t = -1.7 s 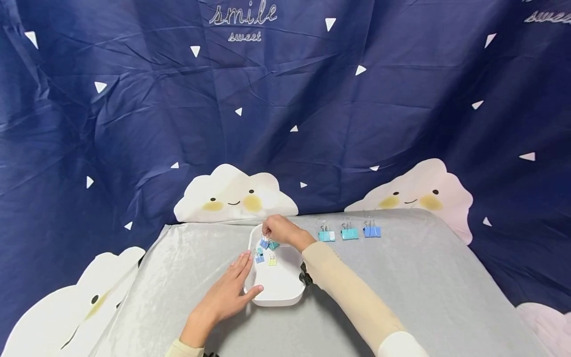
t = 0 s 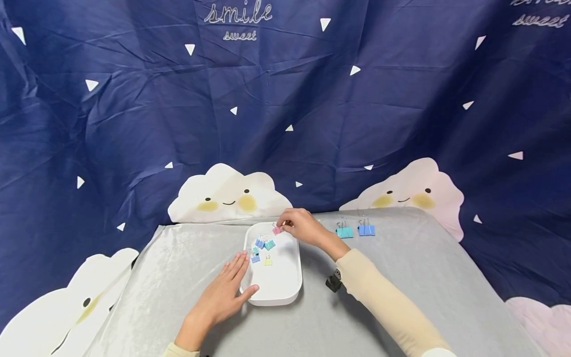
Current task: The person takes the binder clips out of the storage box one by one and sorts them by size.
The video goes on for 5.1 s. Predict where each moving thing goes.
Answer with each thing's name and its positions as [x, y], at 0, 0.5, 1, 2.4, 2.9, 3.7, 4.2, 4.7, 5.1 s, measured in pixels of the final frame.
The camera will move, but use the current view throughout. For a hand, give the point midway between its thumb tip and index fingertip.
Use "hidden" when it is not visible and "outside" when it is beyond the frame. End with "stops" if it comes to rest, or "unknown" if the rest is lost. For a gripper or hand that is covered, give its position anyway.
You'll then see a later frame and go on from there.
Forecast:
pink binder clip: [277, 230] [290, 230] [304, 233] [326, 247] stops
right hand: [286, 227] [299, 227] [313, 231] [335, 245] [335, 248] [335, 247] [336, 247] [333, 236] [316, 229]

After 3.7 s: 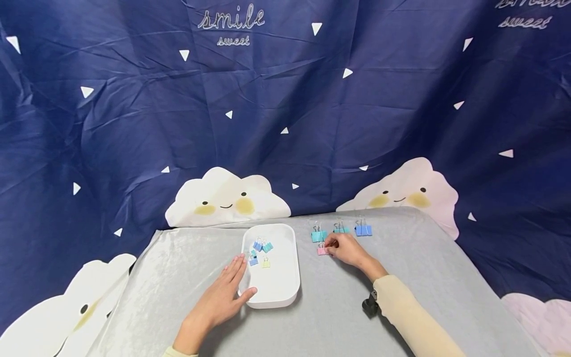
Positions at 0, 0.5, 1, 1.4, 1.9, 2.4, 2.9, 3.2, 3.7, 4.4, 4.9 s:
right hand: [333, 248] [333, 248] [330, 237] [313, 231] [288, 225] [266, 229] [260, 236] [263, 248] [266, 247] [261, 239] [264, 241]

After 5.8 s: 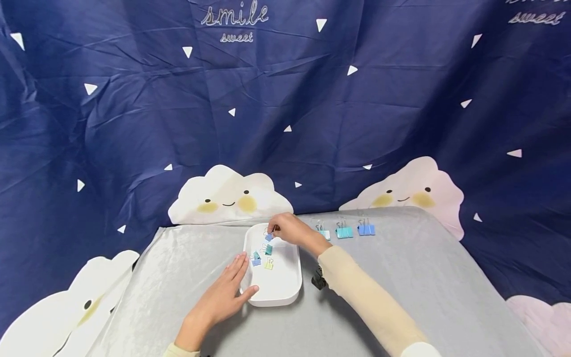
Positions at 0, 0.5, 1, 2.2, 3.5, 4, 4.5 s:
medium blue binder clip: [269, 237] [276, 233] [289, 231] [325, 232] [348, 239] [348, 245] [348, 248]
right hand: [277, 234] [284, 229] [296, 226] [334, 230] [358, 237] [357, 242] [359, 245]

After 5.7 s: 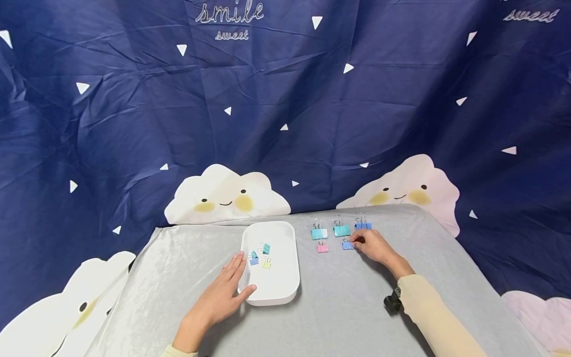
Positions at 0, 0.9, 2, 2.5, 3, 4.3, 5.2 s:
right hand: [358, 243] [357, 244] [356, 232] [333, 225] [299, 223] [261, 257] [273, 248]

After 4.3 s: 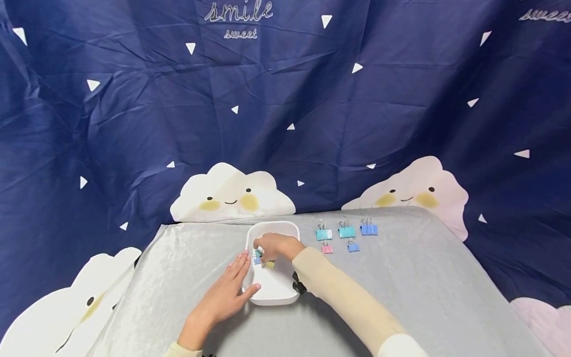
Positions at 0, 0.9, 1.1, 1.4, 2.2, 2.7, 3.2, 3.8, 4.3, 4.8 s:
medium teal binder clip: hidden [273, 255] [274, 254] [274, 253] [275, 252] [276, 246] [279, 244] [286, 241] [298, 237] [315, 235]
right hand: [265, 257] [277, 248] [281, 249] [282, 247] [279, 246] [281, 241] [286, 239] [294, 236] [306, 232] [323, 231]

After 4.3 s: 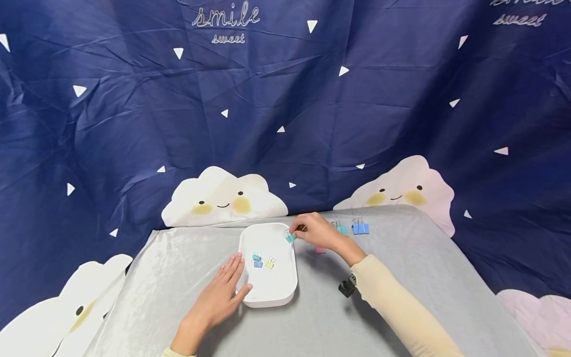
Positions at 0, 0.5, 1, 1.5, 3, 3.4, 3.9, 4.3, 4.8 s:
medium teal binder clip: [290, 238] [307, 235] [322, 230] [339, 230] [365, 239] stops
right hand: [298, 233] [315, 231] [332, 227] [348, 228] [376, 235] [376, 237] [375, 238] [376, 239] [372, 229]

